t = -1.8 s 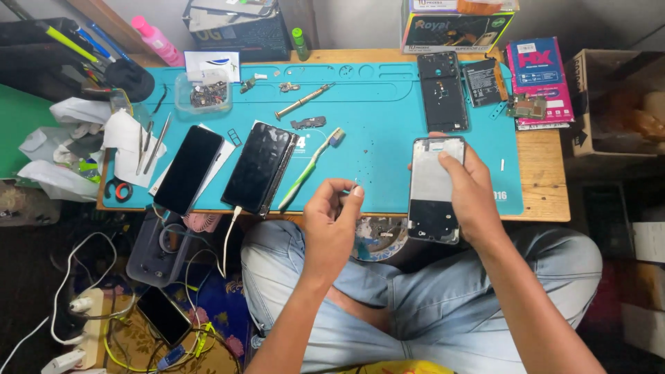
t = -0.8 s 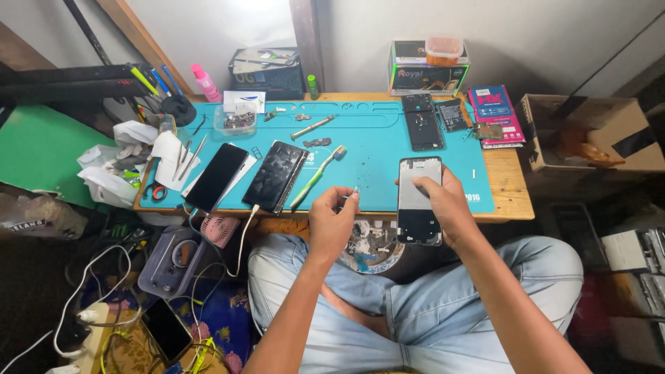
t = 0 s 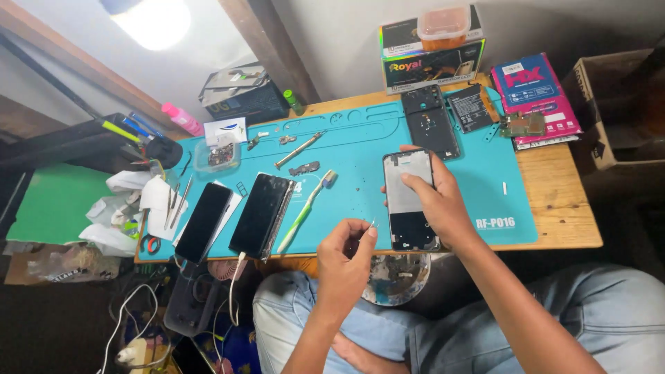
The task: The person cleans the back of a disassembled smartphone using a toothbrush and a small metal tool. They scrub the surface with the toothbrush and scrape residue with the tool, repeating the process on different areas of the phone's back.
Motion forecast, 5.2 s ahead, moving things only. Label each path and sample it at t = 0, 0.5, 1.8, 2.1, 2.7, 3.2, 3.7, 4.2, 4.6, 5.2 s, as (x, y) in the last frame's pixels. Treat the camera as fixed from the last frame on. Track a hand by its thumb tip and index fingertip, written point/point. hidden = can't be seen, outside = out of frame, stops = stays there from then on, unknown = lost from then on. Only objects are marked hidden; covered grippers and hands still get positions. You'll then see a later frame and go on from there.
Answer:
silver and black smartphone frame: (410, 201) (410, 185) (410, 188) (411, 190) (410, 192) (405, 195) (407, 198) (413, 233) (427, 250) (429, 246)
metal tweezers: (361, 237) (366, 225) (373, 211) (373, 205) (373, 193) (365, 179) (366, 197) (335, 201) (308, 218) (284, 205)
left hand: (372, 229)/(373, 238) (375, 221)/(376, 231) (383, 208)/(383, 220) (383, 201)/(384, 215) (382, 190)/(382, 204) (375, 171)/(375, 188) (390, 196)/(376, 195) (345, 190)/(341, 189) (321, 214)/(322, 201) (309, 200)/(303, 200)
right hand: (405, 175)/(399, 151) (407, 158)/(407, 133) (407, 162)/(407, 140) (406, 164)/(406, 142) (405, 167)/(402, 143) (400, 171)/(398, 147) (404, 172)/(401, 147) (402, 201)/(400, 165) (449, 199)/(413, 187) (449, 199)/(402, 209)

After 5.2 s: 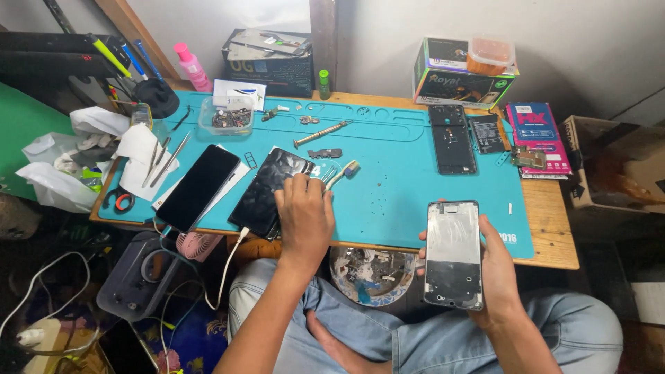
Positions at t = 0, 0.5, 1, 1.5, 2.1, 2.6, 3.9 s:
silver and black smartphone frame: (453, 255) (452, 245) (457, 228) (499, 210) (464, 230) (444, 247) (443, 252)
green and white toothbrush: (322, 190) (394, 223) (405, 220) (405, 275) (408, 256) (402, 234) (435, 251)
left hand: (327, 194)/(323, 192) (393, 226)/(399, 225) (403, 226)/(414, 207) (399, 278)/(412, 261) (402, 262)/(414, 239) (393, 247)/(409, 223) (433, 260)/(443, 248)
right hand: (481, 213)/(429, 217) (481, 208)/(431, 210) (494, 193)/(433, 203) (546, 189)/(491, 170) (506, 199)/(448, 192) (476, 212)/(441, 204) (474, 216)/(427, 216)

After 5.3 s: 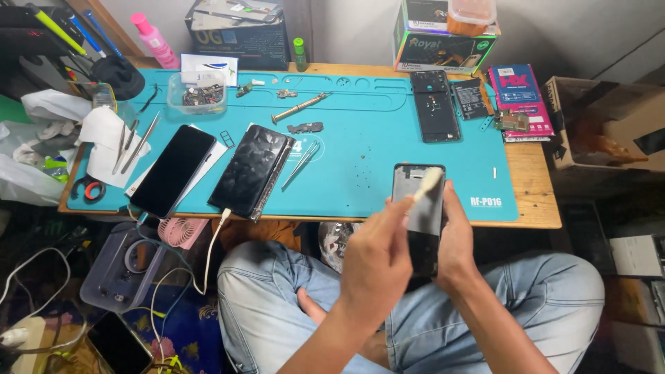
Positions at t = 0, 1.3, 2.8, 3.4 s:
silver and black smartphone frame: (420, 219) (485, 192) (433, 215) (436, 214)
green and white toothbrush: (401, 216) (398, 251) (401, 203) (317, 175)
left hand: (399, 224)/(411, 198) (395, 255)/(406, 233) (397, 215)/(408, 194) (311, 191)/(320, 165)
right hand: (447, 183)/(404, 186) (537, 178)/(478, 153) (472, 187)/(435, 183) (471, 177)/(416, 180)

